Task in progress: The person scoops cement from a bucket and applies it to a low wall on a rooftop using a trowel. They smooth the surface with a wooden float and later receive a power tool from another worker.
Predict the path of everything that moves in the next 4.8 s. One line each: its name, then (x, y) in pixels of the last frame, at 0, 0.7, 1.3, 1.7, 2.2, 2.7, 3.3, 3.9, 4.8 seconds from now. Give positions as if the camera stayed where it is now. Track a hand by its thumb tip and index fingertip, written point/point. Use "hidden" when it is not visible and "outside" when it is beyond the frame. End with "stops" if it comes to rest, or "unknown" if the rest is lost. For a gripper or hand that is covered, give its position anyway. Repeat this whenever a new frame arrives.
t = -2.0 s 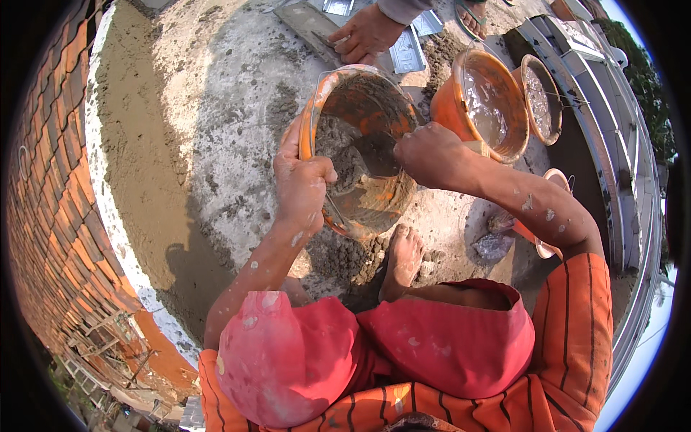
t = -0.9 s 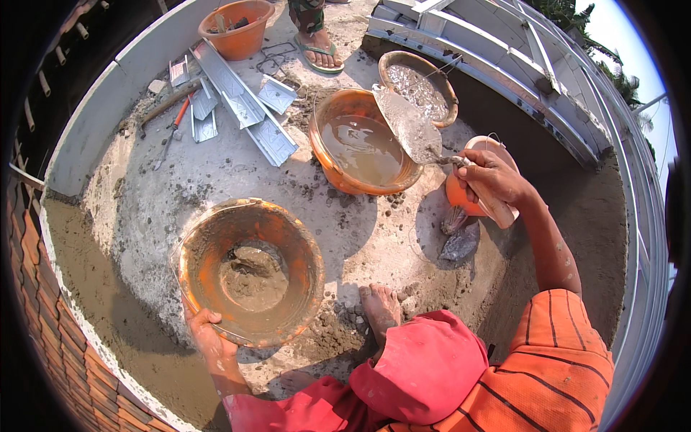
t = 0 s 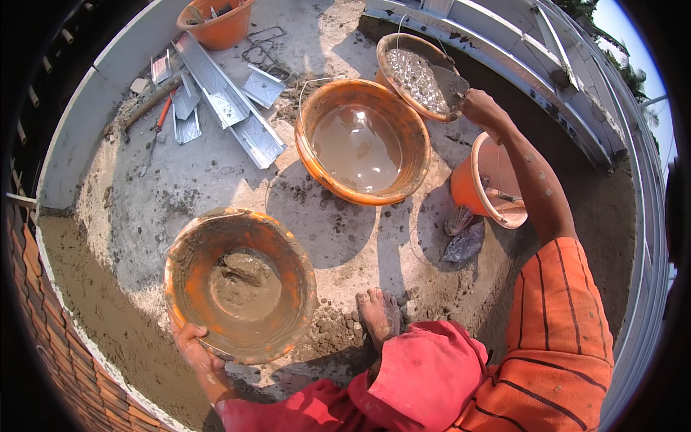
cement-stained orange bucket: (241, 285) (246, 283) (246, 285) (250, 290) (256, 285) (246, 288) (247, 281) (240, 286) (247, 282)
wooden-handled trowel: (458, 94) (430, 92) (480, 91) (300, 245) (272, 225) (268, 287) (292, 256) (271, 245) (258, 228)
left hand: (201, 329)/(176, 295) (210, 328)/(181, 292) (219, 311)/(191, 271) (227, 307)/(194, 266) (228, 301)/(198, 257) (218, 308)/(190, 268) (232, 281)/(204, 243) (227, 288)/(193, 249) (229, 279)/(206, 246)
right hand: (461, 109)/(469, 109) (430, 90)/(429, 97) (495, 105)/(492, 114) (333, 243)/(338, 224) (301, 221)/(304, 216) (274, 281)/(282, 291) (326, 270)/(327, 253) (299, 255)/(307, 236) (295, 245)/(293, 225)

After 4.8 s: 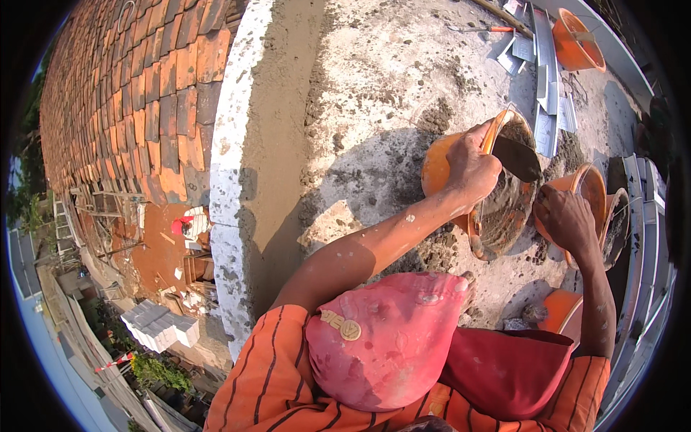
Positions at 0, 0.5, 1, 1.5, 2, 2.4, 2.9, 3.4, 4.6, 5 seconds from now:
cement-stained orange bucket: (488, 181) (490, 184) (498, 185) (483, 179) (413, 85) (147, 48) (162, 88) (181, 69) (157, 75) (150, 78)
wooden-handled trowel: (529, 173) (509, 234) (505, 218) (523, 171) (584, 83) (396, 52) (373, 164) (292, 18) (459, 76) (330, 151)
left hand: (488, 165)/(494, 131) (492, 168)/(499, 122) (493, 170)/(500, 126) (474, 166)/(482, 123) (286, 47)/outside (56, 104)/(64, 78) (88, 122)/(100, 90) (113, 84)/(130, 57) (77, 115)/(88, 89) (70, 109)/(81, 83)
right hand: (538, 209)/(544, 200) (518, 250)/(524, 241) (512, 248)/(520, 241) (532, 211)/(538, 209) (612, 181)/(608, 148) (420, 73)/(423, 71) (411, 174)/(415, 171) (313, 15)/(359, 26) (455, 94)/(441, 82) (334, 189)/(343, 172)

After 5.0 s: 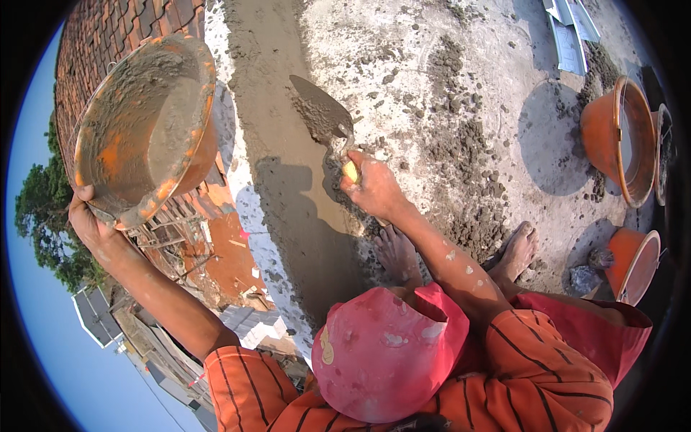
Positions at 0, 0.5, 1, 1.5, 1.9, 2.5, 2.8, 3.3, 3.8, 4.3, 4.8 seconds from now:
cement-stained orange bucket: (148, 132) (157, 130) (166, 121) (169, 147) (165, 152) (171, 113) (164, 116) (161, 134) (176, 166) stops
wooden-handled trowel: (336, 132) (145, 49) (187, 87) outside outside (243, 42) (226, 107) outside (324, 105) (307, 102) outside
left hand: (89, 191)/(88, 166) (92, 181)/(91, 156) (123, 174)/(115, 154) (119, 196)/(128, 169) (114, 197)/(122, 170) (126, 165)/(122, 134) (120, 173)/(117, 139) (102, 193)/(110, 159) (120, 218)/(126, 192) (119, 217)/(127, 192) (124, 210)/(136, 189)
right hand: (352, 169)/(358, 148) (218, 59)/(211, 37) (205, 78)/(241, 73) outside outside (255, 77)/(284, 70) (237, 112)/(269, 114) outside (332, 140)/(342, 140) (298, 132)/(304, 129) (307, 26)/(312, 23)

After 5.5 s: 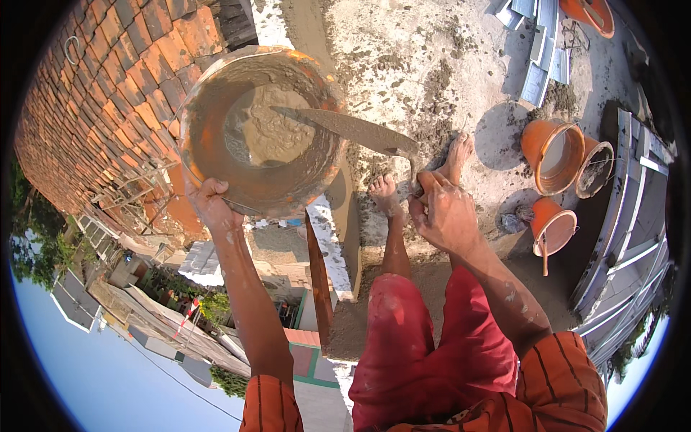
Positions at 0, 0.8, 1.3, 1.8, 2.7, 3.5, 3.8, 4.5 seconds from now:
cement-stained orange bucket: (262, 132) (264, 128) (236, 140) (231, 129) (274, 112) (220, 135) (225, 131) (233, 125)
wooden-handled trowel: (389, 145) (323, 126) (534, 13) (356, 106) (323, 88) (517, 20) (493, 3) (345, 87)
left hand: (222, 184)/(195, 154) (219, 177)/(188, 144) (189, 190)/(178, 158) (179, 179)/(172, 155) (215, 125)/(195, 102) (178, 182)/(167, 162) (179, 180)/(175, 157) (173, 175)/(173, 162)
right hand: (431, 182)/(432, 148) (356, 157)/(358, 142) (532, 29)/(521, 14) (382, 115)/(379, 105) (352, 80)/(366, 75) (513, 33)/(504, 16) (448, 14)/(464, 7) (343, 116)/(341, 105)

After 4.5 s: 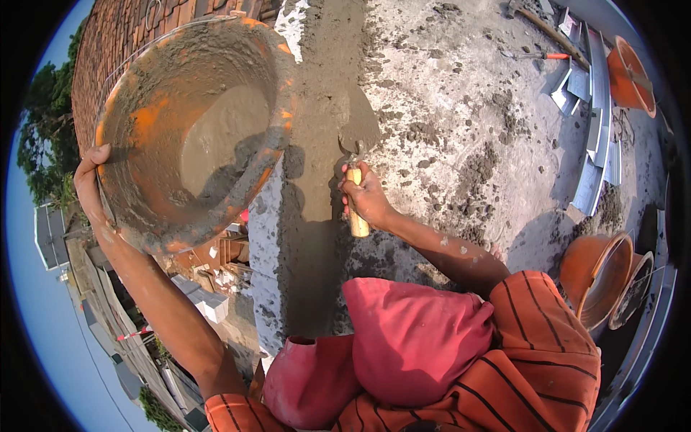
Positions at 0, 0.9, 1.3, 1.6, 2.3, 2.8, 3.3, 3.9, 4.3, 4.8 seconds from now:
cement-stained orange bucket: (195, 134) (186, 140) (200, 130) (212, 130) (200, 117) (189, 134) (195, 132) (216, 91) (218, 93) (201, 110)
wooden-handled trowel: (355, 149) (560, 45) outside (339, 42) (283, 58) outside outside (305, 1) (307, 108) (393, 9)
left hand: (105, 149)/(116, 137) (108, 163)/(118, 132) (111, 133)/(122, 88) (141, 69)/(168, 4) (113, 115)/(131, 71) (104, 156)/(117, 117) (108, 150)/(119, 118) (139, 55)/(152, 16) (149, 55)/(154, 19) (103, 129)/(116, 95)
right hand: (342, 186)/(345, 172) (502, 46)/(519, 41) (469, 61)/(454, 41) (380, 33)/(427, 20) (337, 62)/(348, 78) (548, 10)/outside (406, 17)/(418, 0) outside (334, 103)/(355, 105) (468, 44)/(433, 41)

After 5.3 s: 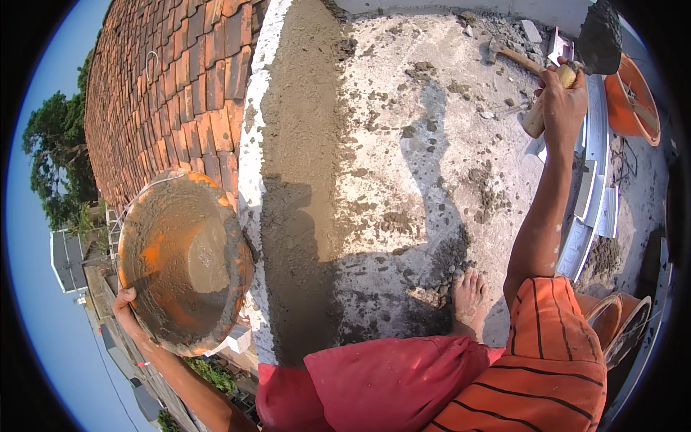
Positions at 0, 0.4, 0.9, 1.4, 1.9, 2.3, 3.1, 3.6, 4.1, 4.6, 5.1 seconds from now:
cement-stained orange bucket: (184, 261) (186, 261) (195, 253) (190, 250) (194, 249) (197, 273) (207, 255) (198, 235) (185, 246) (202, 245) (215, 261)
wooden-handled trowel: (583, 58) (375, 207) (339, 146) (324, 204) (510, 115) (283, 154) (251, 253) (406, 110) (502, 30) (232, 152) (250, 186)
left hand: (134, 290)/(134, 259) (132, 288)/(136, 260) (131, 278)/(131, 244) (128, 279)/(133, 246) (132, 279)/(131, 242) (135, 272)/(125, 221) (140, 244)/(129, 195) (125, 250)/(129, 207) (124, 263)/(129, 227) (124, 253)/(122, 205) (163, 236)/(157, 172)
right hand: (547, 67)/(554, 61) (378, 249)/(376, 234) (321, 173)/(326, 166) (333, 240)/(327, 228) (432, 122)/(459, 111) (370, 197)/(353, 171) (262, 259)/(292, 255) (459, 154)/(421, 131) (457, 45)/(483, 42) (303, 199)/(291, 166) (292, 190)/(308, 168)

